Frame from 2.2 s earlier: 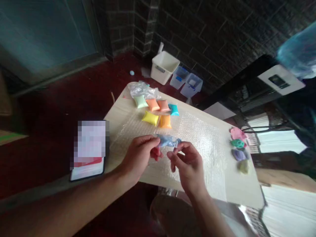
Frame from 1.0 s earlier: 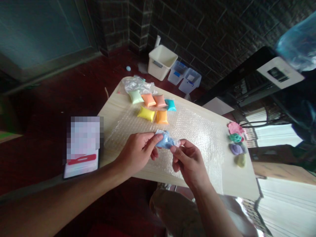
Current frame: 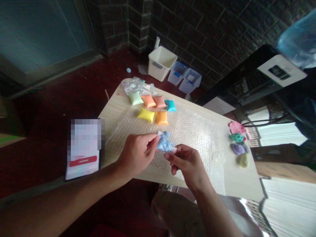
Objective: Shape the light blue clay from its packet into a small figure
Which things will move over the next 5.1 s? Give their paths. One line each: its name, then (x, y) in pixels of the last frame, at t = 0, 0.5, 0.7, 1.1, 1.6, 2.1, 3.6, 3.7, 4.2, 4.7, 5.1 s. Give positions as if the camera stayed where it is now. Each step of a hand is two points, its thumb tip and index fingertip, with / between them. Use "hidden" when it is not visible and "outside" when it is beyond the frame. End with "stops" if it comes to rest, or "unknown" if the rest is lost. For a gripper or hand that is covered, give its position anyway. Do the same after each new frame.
light blue clay packet: (165, 144) (165, 144) (165, 145) (161, 150) (163, 148) (162, 147) (166, 147) (165, 149) stops
left hand: (160, 138)/(154, 153) (160, 137)/(156, 152) (161, 137)/(158, 151) (168, 159)/(170, 146) (170, 157)/(171, 136) (164, 152)/(167, 136) (165, 152)/(171, 138) (163, 151)/(172, 139) (163, 154)/(173, 145) (165, 153)/(171, 142) (167, 154)/(173, 145)
right hand: (165, 155)/(173, 157) (167, 154)/(169, 155) (173, 151)/(175, 154) (171, 152)/(173, 153) (171, 150)/(176, 156) (173, 150)/(179, 138) (173, 153)/(171, 147) (174, 154)/(169, 152) (172, 157)/(173, 161) (174, 154)/(174, 148) (175, 152)/(176, 157)

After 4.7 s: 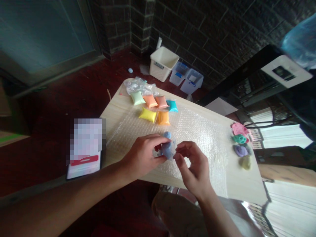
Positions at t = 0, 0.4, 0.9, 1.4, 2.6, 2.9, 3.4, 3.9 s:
light blue clay packet: (167, 150) (168, 152) (177, 141) (172, 142) (174, 139) (172, 138) (172, 139) (176, 138)
left hand: (167, 154)/(173, 143) (169, 155)/(175, 146) (166, 139)/(167, 141) (164, 136)/(165, 136) (170, 138)/(164, 133) (171, 133)/(164, 130) (168, 129)/(165, 129) (174, 143)/(180, 132)
right hand: (176, 155)/(176, 149) (177, 153)/(178, 158) (191, 144)/(188, 146) (182, 144)/(182, 137) (180, 146)/(188, 137) (178, 144)/(179, 148) (179, 142)/(180, 146) (180, 138)/(179, 142)

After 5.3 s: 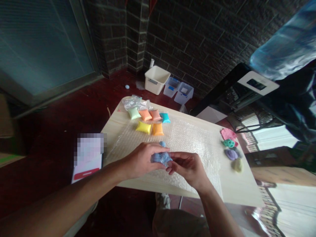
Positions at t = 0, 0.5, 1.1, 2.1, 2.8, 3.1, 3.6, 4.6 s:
light blue clay packet: (161, 158) (166, 151) (170, 151) (162, 151) (169, 145) (170, 144) (172, 146) (158, 157)
left hand: (166, 167)/(171, 150) (164, 145)/(161, 144) (166, 148)/(163, 149) (162, 140)/(159, 146) (168, 151)/(159, 151) (165, 147)/(160, 150) (158, 144)/(163, 147) (163, 166)/(157, 162)
right hand: (168, 164)/(164, 156) (172, 157)/(172, 151) (179, 150)/(180, 155) (172, 155)/(168, 154) (178, 150)/(179, 149) (178, 150)/(180, 153) (188, 150)/(185, 148) (161, 160)/(162, 162)

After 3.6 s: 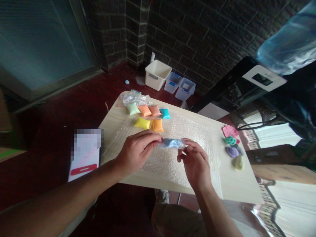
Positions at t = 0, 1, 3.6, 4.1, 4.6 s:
light blue clay packet: (172, 143) (157, 154) hidden hidden hidden
small light blue clay ball: (162, 140) (162, 140) hidden hidden (255, 232)
left hand: (157, 141)/(162, 144) (162, 163)/(156, 159) unknown
right hand: (188, 148)/(185, 145) (160, 157)/(161, 159) unknown

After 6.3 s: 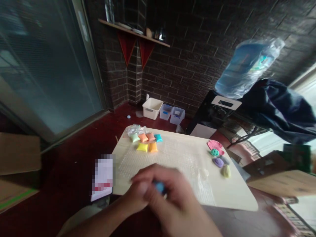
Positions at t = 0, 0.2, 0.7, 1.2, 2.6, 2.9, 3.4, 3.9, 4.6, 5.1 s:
light blue clay packet: (162, 167) (148, 170) (150, 171) (157, 161) (155, 155) (153, 154) (154, 155) (153, 156) (155, 155) (153, 157)
small light blue clay ball: hidden (179, 160) (164, 174) (175, 165) (168, 163) (168, 163) (167, 163) (164, 162) (166, 163) (163, 168)
left hand: (168, 179)/(165, 178) (160, 174)/(155, 172) (156, 177)/(156, 169) (162, 167)/(156, 162) unknown

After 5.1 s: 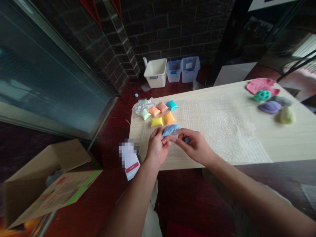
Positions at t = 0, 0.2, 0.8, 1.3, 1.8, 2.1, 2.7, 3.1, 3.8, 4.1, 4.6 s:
light blue clay packet: (171, 130) (173, 128) (172, 133) (177, 131) (185, 129) (189, 132) (193, 134) (187, 145) (164, 138) (159, 138) (160, 140)
small light blue clay ball: (187, 140) (191, 136) (188, 138) (195, 135) hidden hidden hidden hidden (187, 144) (180, 137) (182, 142)
left hand: (166, 126)/(162, 132) (168, 127)/(165, 134) (170, 133)/(168, 134) (169, 128)/(169, 134) (185, 131)/(174, 136) (188, 138)/(181, 135) (185, 138)/(188, 141) (179, 147)/(179, 152) (157, 134)/(156, 138) (154, 130)/(152, 137) (154, 130)/(153, 139)
right hand: (173, 139)/(172, 138) (174, 137)/(177, 131) (172, 138)/(175, 143) (179, 136)/(185, 137) (194, 124)/(198, 129) (195, 125)/(195, 128) (196, 131)/(200, 133) (189, 142)/(196, 143) (176, 137)/(170, 135) (166, 140)/(163, 136) (165, 144)/(163, 136)

